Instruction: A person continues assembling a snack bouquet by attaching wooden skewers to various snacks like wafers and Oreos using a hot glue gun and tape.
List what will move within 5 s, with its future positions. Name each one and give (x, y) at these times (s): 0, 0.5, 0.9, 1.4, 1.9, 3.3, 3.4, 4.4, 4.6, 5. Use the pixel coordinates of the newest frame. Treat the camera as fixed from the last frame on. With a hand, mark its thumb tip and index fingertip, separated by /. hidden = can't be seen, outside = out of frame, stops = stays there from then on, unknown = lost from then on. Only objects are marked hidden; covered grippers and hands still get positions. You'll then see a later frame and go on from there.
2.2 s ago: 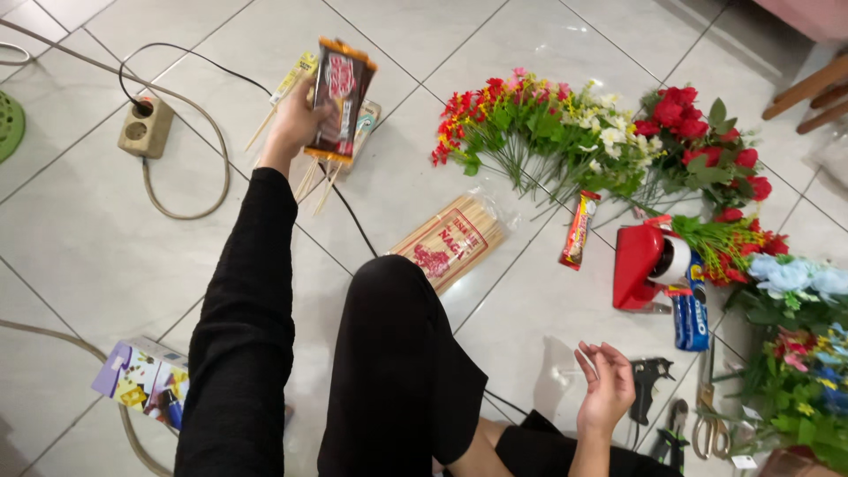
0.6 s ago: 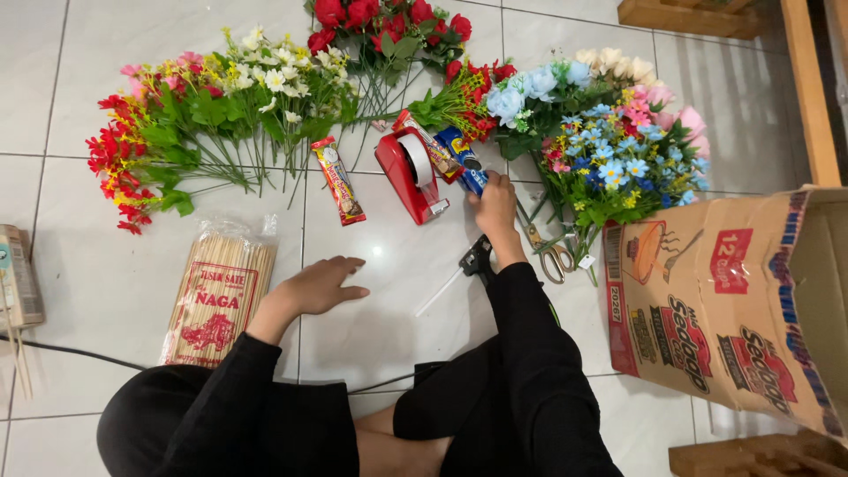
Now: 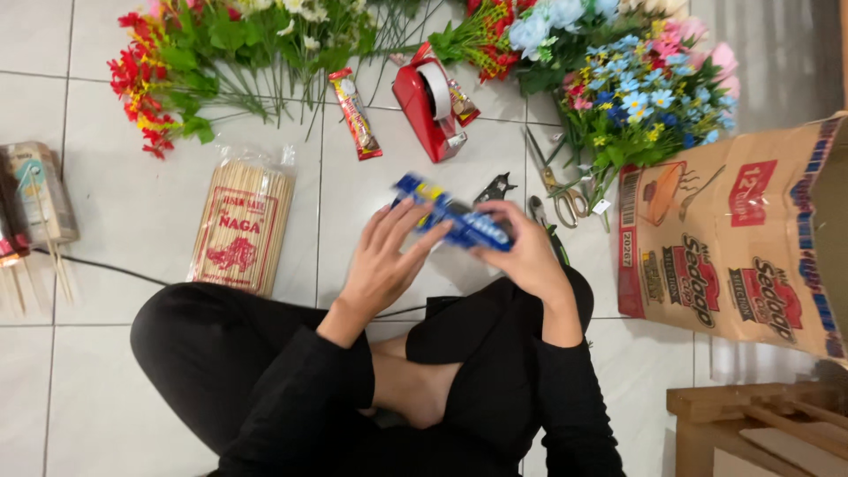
blue Oreo pack: (453, 213) (394, 225) (386, 217) (395, 211) (375, 216) (366, 228) (366, 230) (373, 232) (378, 241) (351, 233)
blue Oreo pack: hidden hidden hidden (320, 205) (283, 196) stops
left hand: (426, 239)/(448, 221) (418, 234)/(404, 226) (379, 220)/(379, 215) (363, 212)/(355, 191) (369, 205)/(371, 206) (358, 190)/(376, 172) (365, 196)/(374, 186) (362, 202)/(372, 184) (362, 206)/(373, 199) (334, 184)/(335, 200)
right hand: (469, 255)/(478, 204) (402, 215)/(414, 190) (392, 209)/(396, 200) (398, 203)/(403, 194) (370, 238)/(390, 222) (368, 189)/(374, 186) (369, 180)/(376, 186) (378, 193)/(375, 195) (379, 196)/(378, 202) (350, 222)/(366, 211)

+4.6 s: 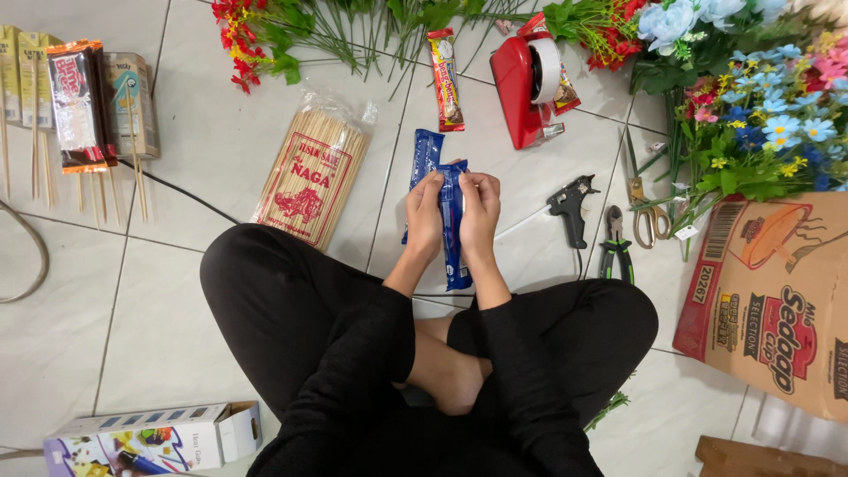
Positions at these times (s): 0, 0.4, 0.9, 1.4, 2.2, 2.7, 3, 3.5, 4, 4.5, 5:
blue Oreo pack: (454, 224) (437, 206) (381, 217) (422, 216) (428, 202) (460, 203) (447, 195) (451, 175) stops
blue Oreo pack: (421, 175) (421, 175) (421, 175) (421, 175) (421, 175) (421, 175) (404, 193) (417, 181) (436, 176) (432, 168) (426, 157)
left hand: (439, 182)/(452, 177) (422, 156)/(420, 173) (364, 152)/(368, 162) (365, 153)/(370, 163) (387, 126)/(392, 135) (386, 124)/(395, 125) (426, 159)/(408, 149) (422, 154)/(419, 159) (427, 143)/(429, 147) (432, 163)/(445, 126) (425, 129)/(440, 116)
right hand: (465, 176)/(461, 182) (431, 199)/(449, 190) (438, 242)/(447, 242) (451, 244)/(457, 243) (469, 234)/(470, 225) (473, 245)/(475, 229) (448, 240)/(464, 229) (410, 227)/(435, 202) (444, 211)/(451, 203) (460, 205)/(462, 201) (455, 178)/(454, 176)

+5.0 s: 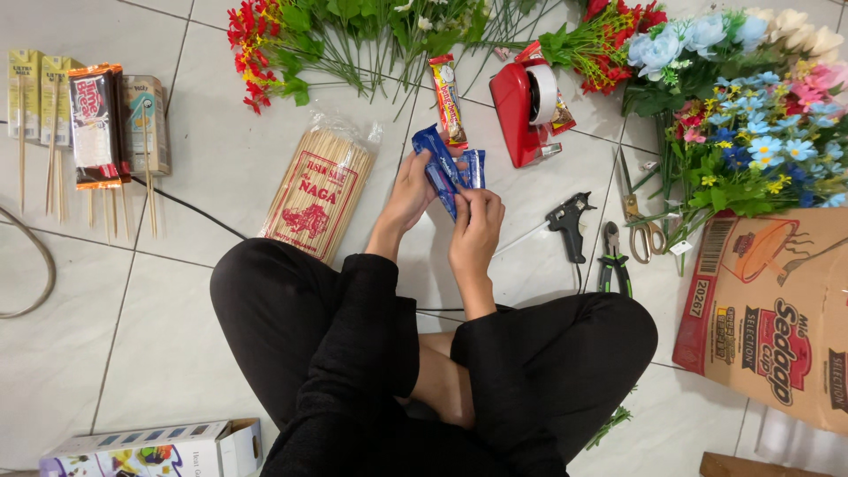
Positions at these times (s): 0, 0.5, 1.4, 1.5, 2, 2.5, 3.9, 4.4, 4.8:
blue Oreo pack: (474, 178) (474, 178) (474, 178) (474, 178) (474, 178) (474, 178) (469, 203) (460, 167) (460, 167)
blue Oreo pack: (443, 175) (444, 175) (439, 203) (439, 205) (426, 184) (414, 192) (438, 211) stops
left hand: (431, 150)/(445, 137) (436, 146)/(444, 134) (433, 151)/(448, 165) (435, 150)/(448, 173) (408, 137)/(423, 141) (380, 138)/(395, 144) (425, 104)/(426, 96) (211, 138)/(227, 123) (265, 106)/(278, 102)
right hand: (460, 196)/(459, 194) (452, 189)/(462, 181) (457, 152)/(457, 157) (457, 154)/(456, 157) (420, 213)/(446, 199) (439, 233)/(446, 235) (449, 237)/(456, 252) (350, 108)/(345, 95) (347, 121)/(345, 116)

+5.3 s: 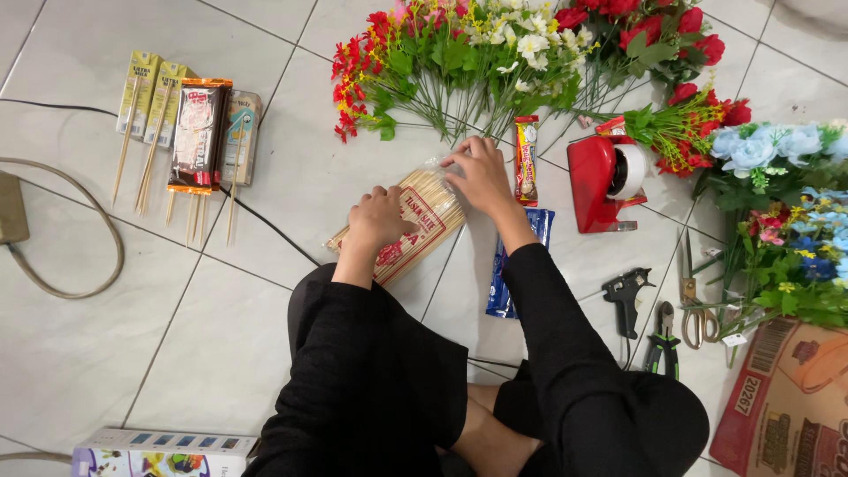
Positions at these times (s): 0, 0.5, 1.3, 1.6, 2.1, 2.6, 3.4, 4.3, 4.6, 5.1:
black hot glue gun: (624, 294) (624, 294) (624, 294) (624, 294) (624, 294) (624, 294) (624, 294) (666, 310) (653, 322) (595, 331)
bamboo skewer: hidden hidden hidden (444, 176) (507, 138) (524, 289) (551, 325) (544, 301) stops
bamboo skewer: hidden hidden hidden hidden (504, 134) (518, 286) (541, 322) (536, 299) stops
left hand: (415, 231)/(394, 195) (418, 247)/(398, 188) (427, 269)/(415, 179) (421, 264)/(412, 175) (416, 237)/(386, 158) (545, 320)/(539, 291) (553, 358)/(545, 339) (544, 331)/(537, 319) stops
right hand: (445, 177)/(447, 170) (440, 176)/(442, 172) (449, 180)/(454, 176) (469, 155)/(469, 159) (577, 157)/(575, 159) (559, 331)/(551, 327) (530, 375)/(528, 372) (650, 333)/(664, 306) (630, 336)/(628, 342) (592, 351)/(598, 364)

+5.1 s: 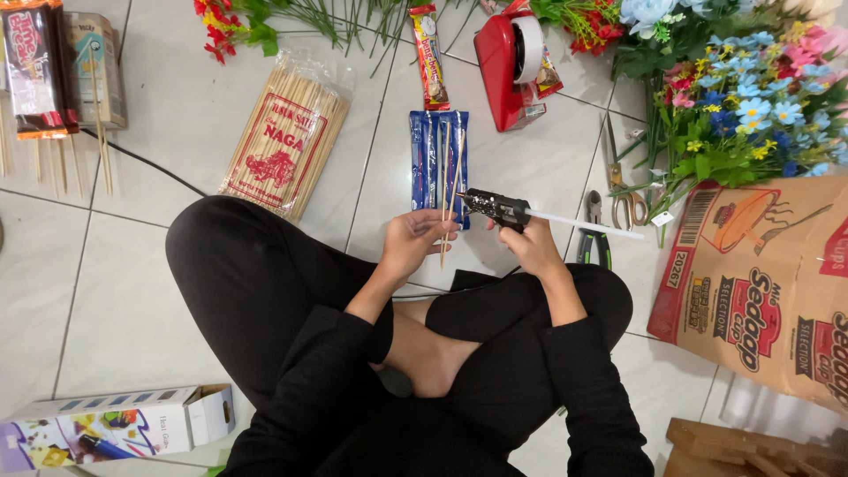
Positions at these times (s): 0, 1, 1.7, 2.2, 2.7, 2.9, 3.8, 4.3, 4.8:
black hot glue gun: (497, 209) (516, 193) (512, 196) (520, 190) (528, 183) (531, 181) (540, 190) stops
bamboo skewer: (452, 196) (461, 207) (461, 206) (465, 210) (467, 212) (468, 212) (442, 202) (448, 206) (455, 206)
bamboo skewer: (444, 192) (455, 197) (456, 195) (461, 198) (463, 200) (464, 201) (436, 196) (438, 196) (426, 199)
left hand: (451, 222)/(451, 215) (457, 231)/(458, 223) (457, 231)/(459, 223) (460, 235)/(460, 227) (461, 238)/(462, 230) (462, 239)/(463, 230) (446, 225)/(443, 218) (449, 223)/(444, 217) (437, 220)/(432, 215)
right hand: (498, 232)/(504, 242) (507, 217)/(512, 230) (507, 222)/(505, 224) (514, 218)/(509, 217) (520, 211)/(515, 212) (522, 209)/(518, 211) (546, 223)/(560, 192) (445, 248)/(450, 245) (452, 248)/(453, 248)

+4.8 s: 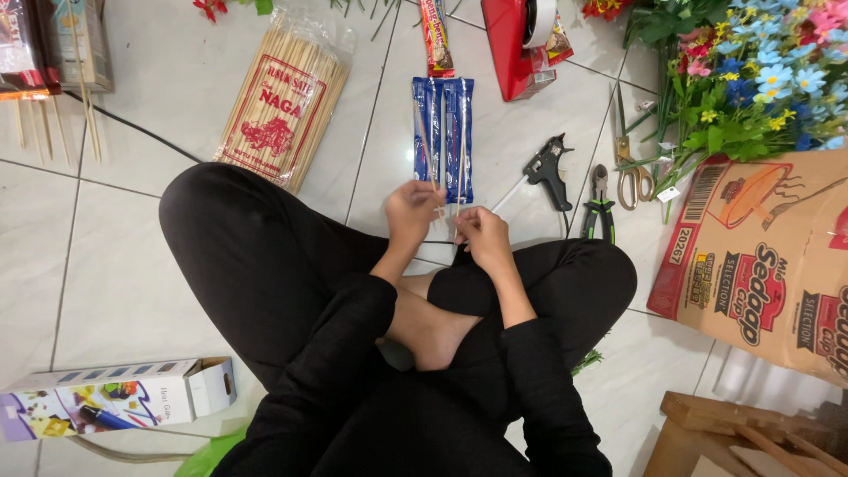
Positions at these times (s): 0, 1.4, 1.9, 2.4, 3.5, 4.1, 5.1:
black hot glue gun: (546, 168) (546, 168) (546, 168) (546, 168) (498, 199) (494, 200) (511, 184)
bamboo skewer: (431, 170) (471, 96) (465, 92) (411, 98) (449, 192) (452, 199) (460, 206)
left hand: (443, 191)/(437, 187) (450, 112)/(466, 100) (447, 100)/(460, 98) (416, 91)/(431, 83) (449, 223)/(449, 213) (451, 225)/(452, 218) (456, 231)/(457, 224)
right hand: (456, 221)/(457, 222) (457, 225)/(456, 231) (458, 224)/(455, 232) (480, 211)/(494, 212) (499, 220)/(507, 228) (500, 223)/(517, 236) (511, 211)/(511, 217)

